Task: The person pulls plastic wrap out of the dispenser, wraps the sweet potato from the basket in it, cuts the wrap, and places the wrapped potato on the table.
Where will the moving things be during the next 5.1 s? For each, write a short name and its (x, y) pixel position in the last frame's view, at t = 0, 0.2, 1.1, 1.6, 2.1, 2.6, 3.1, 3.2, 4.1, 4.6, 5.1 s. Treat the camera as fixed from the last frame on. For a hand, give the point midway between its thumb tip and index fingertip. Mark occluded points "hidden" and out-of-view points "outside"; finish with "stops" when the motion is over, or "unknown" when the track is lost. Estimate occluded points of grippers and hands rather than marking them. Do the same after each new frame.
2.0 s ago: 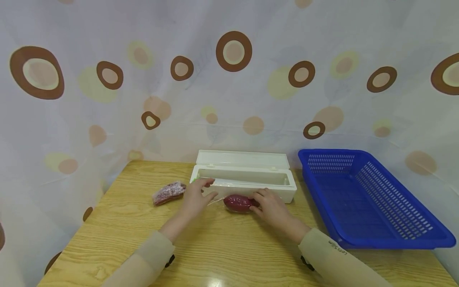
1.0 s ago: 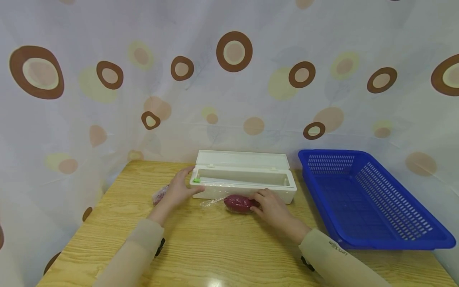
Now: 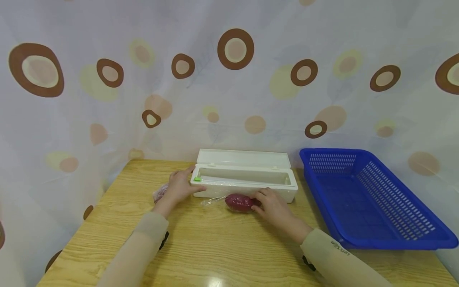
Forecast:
clear plastic wrap sheet: (239, 195) (239, 195) (241, 193) (241, 193) (241, 194) (241, 193) (241, 194) (240, 193) (217, 200) stops
right hand: (258, 200) (258, 200) (265, 188) (270, 189) (271, 189) (270, 188) (270, 189) (270, 188) (224, 176) (212, 174) (205, 176)

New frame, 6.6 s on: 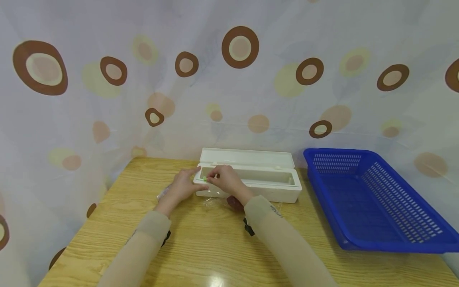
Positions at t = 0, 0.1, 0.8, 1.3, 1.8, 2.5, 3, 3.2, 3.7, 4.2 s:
green slide cutter: (205, 179) (205, 179) (207, 179) (213, 180) (213, 180) (216, 180) (227, 181) (239, 181) (244, 182) hidden
right hand: (215, 178) (216, 178) (218, 178) (222, 179) (223, 179) (226, 179) (238, 180) (245, 181) (252, 181) unknown

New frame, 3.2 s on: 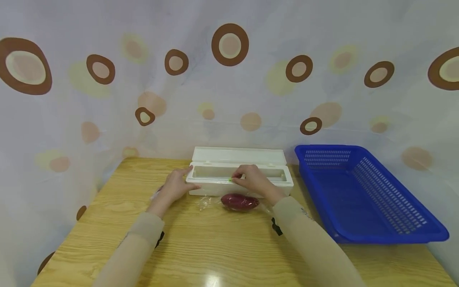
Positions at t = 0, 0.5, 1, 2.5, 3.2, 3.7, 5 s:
green slide cutter: (232, 179) (237, 180) hidden (275, 182) (284, 182) (287, 182) (291, 183)

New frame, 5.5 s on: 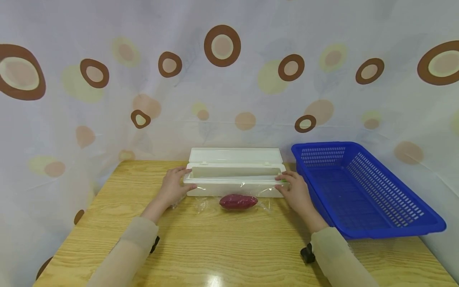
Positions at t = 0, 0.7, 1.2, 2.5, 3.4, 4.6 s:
clear plastic wrap sheet: (236, 195) (235, 193) (235, 196) (234, 204) stops
left hand: (204, 176) (203, 182) (202, 186) (200, 206) (199, 194) (235, 200)
right hand: (282, 181) (283, 181) (282, 184) (282, 207) (280, 200) (251, 203)

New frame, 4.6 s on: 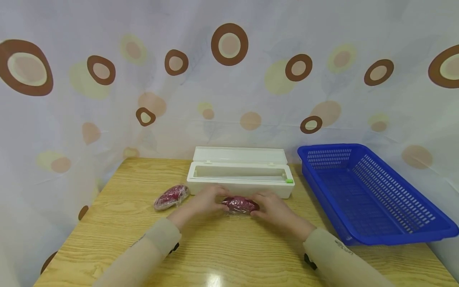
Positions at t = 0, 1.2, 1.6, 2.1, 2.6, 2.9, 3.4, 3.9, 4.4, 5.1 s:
left hand: (240, 200) (241, 207) (238, 207) (223, 206) (219, 200) (223, 198) (235, 197) (243, 198) (242, 199) (245, 204)

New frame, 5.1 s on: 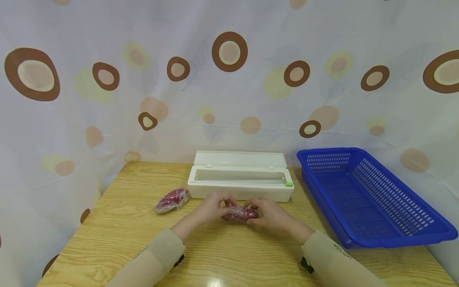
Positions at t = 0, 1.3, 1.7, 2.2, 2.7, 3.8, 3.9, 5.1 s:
right hand: (253, 212) (274, 215) (278, 212) (270, 203) (256, 201) (252, 207) stops

